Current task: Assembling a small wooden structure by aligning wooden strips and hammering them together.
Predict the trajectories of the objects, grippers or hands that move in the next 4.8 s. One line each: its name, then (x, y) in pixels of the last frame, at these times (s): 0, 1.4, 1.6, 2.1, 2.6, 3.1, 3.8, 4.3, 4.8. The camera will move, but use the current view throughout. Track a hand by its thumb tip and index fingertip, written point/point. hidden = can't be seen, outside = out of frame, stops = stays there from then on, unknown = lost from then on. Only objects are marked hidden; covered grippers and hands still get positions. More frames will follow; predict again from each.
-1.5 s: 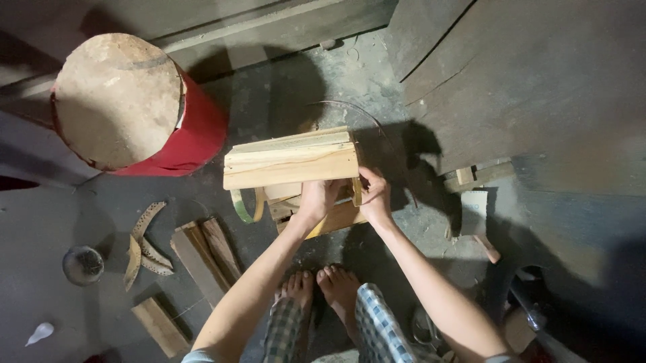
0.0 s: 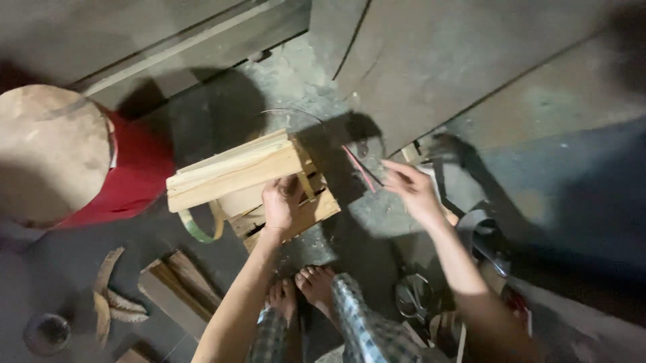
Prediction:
claw hammer with wooden handle: (450, 216) (450, 216) (450, 216) (450, 216) (450, 216) (450, 217) (471, 216) (497, 208) (431, 202)
curved metal sickle: (470, 224) (473, 229) (468, 225) (466, 227) (435, 239) (441, 236) (441, 236) (441, 236) hidden
small sheet of sandpaper: (429, 178) (429, 178) (429, 178) (429, 178) (429, 178) (429, 178) (444, 182) (429, 182) (429, 182)
right hand: (392, 180)/(386, 167) (472, 270)/(479, 279) (456, 294)/(478, 281) (462, 280)/(467, 282) (441, 290)/(447, 292) (472, 248)/(480, 236) (495, 253)/(511, 241) (508, 255)/(536, 255) (426, 228)/(422, 222)

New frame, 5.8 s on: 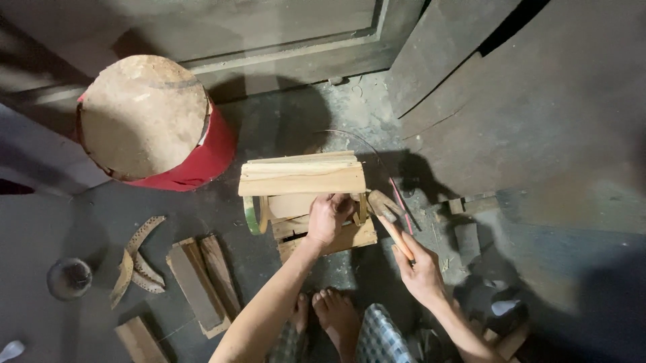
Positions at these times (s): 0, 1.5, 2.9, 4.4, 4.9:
claw hammer with wooden handle: (397, 237) (401, 236) (401, 239) (403, 236) (421, 243)
right hand: (397, 253)/(399, 233) (399, 251)/(397, 229) (398, 251)/(396, 240) (402, 247)/(397, 229) (420, 256)/(426, 237)

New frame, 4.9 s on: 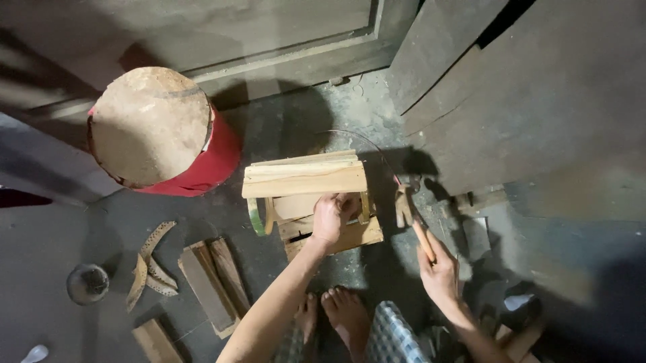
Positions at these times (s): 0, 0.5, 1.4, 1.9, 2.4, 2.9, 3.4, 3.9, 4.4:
claw hammer with wooden handle: (422, 238) (421, 255) (410, 237) stops
left hand: (351, 208)/(349, 203) (352, 210)/(353, 200) (344, 204)/(351, 199) (349, 237)/(351, 222) (312, 307)/(308, 295) (312, 310)/(308, 293) (314, 310)/(311, 292) (313, 308)/(310, 292) (257, 211)/(256, 208)
right hand: (421, 252)/(427, 232) (427, 274)/(427, 253) (355, 200)/(355, 197) (355, 201)/(355, 195) (356, 198)/(358, 189) (357, 197)/(358, 188) (357, 197)/(358, 187) (358, 198)/(358, 190) (352, 195)/(356, 191)

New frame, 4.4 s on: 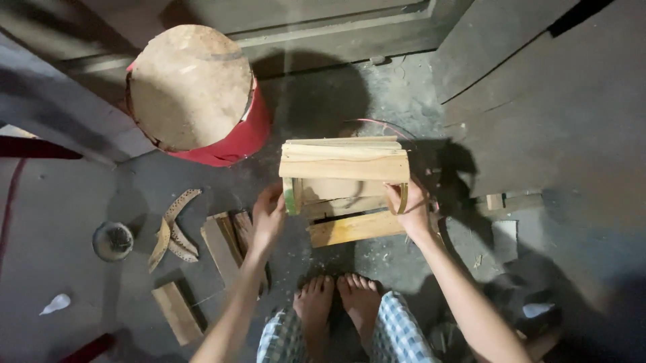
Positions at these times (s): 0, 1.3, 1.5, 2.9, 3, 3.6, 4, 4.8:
wooden slat frame with bamboo hoops: (345, 168) (340, 168) (342, 172) (337, 174) (336, 173) stops
left hand: (287, 192)/(285, 188) (301, 193)/(298, 188) (302, 192)/(299, 191) (300, 192)/(296, 188) (293, 197)/(286, 194) (372, 214)/(391, 195) (371, 211)/(388, 192) (364, 216)/(384, 198)
right hand: (386, 187)/(390, 183) (387, 191)/(392, 185) (387, 191)/(393, 185) (388, 193)/(394, 186) (387, 193)/(394, 186) (386, 192)/(393, 186) (384, 196)/(390, 186) (453, 220)/(453, 209)

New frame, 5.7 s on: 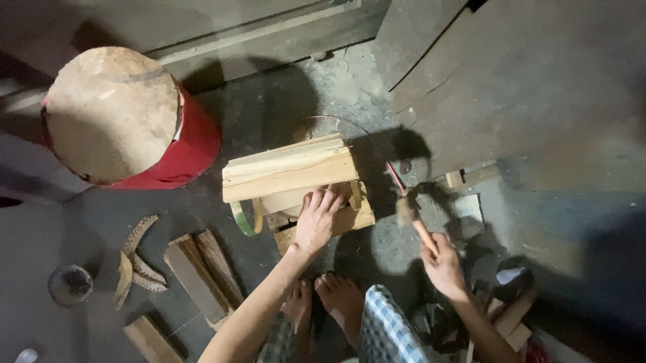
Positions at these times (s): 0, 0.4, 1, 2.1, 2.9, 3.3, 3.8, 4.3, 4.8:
claw hammer with wooden handle: (425, 236) (383, 206) (371, 202) (361, 208) stops
right hand: (424, 250)/(426, 243) (388, 217)/(385, 209) (382, 215)/(379, 206) (370, 212)/(359, 224) stops

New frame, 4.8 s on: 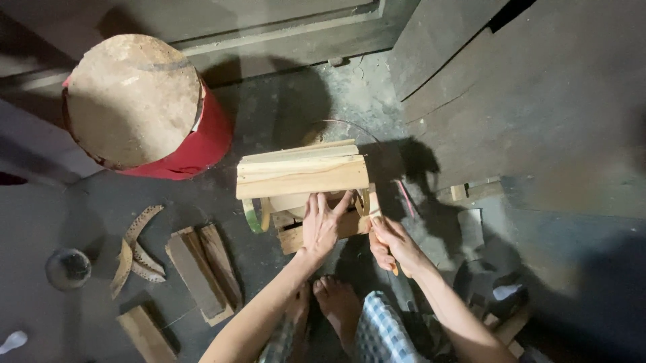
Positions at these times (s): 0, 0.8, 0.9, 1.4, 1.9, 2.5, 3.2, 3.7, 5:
claw hammer with wooden handle: (376, 215) (379, 217) (375, 215) (376, 216) (380, 216) (376, 214) (398, 225) (405, 220) (411, 222)
right hand: (376, 219)/(364, 230) (378, 220)/(367, 230) (376, 220)/(366, 230) (376, 220)/(364, 229) (378, 220)/(365, 229) (378, 221)/(365, 229) (396, 235)/(392, 228) (400, 230)/(397, 229) (358, 195)/(356, 189)

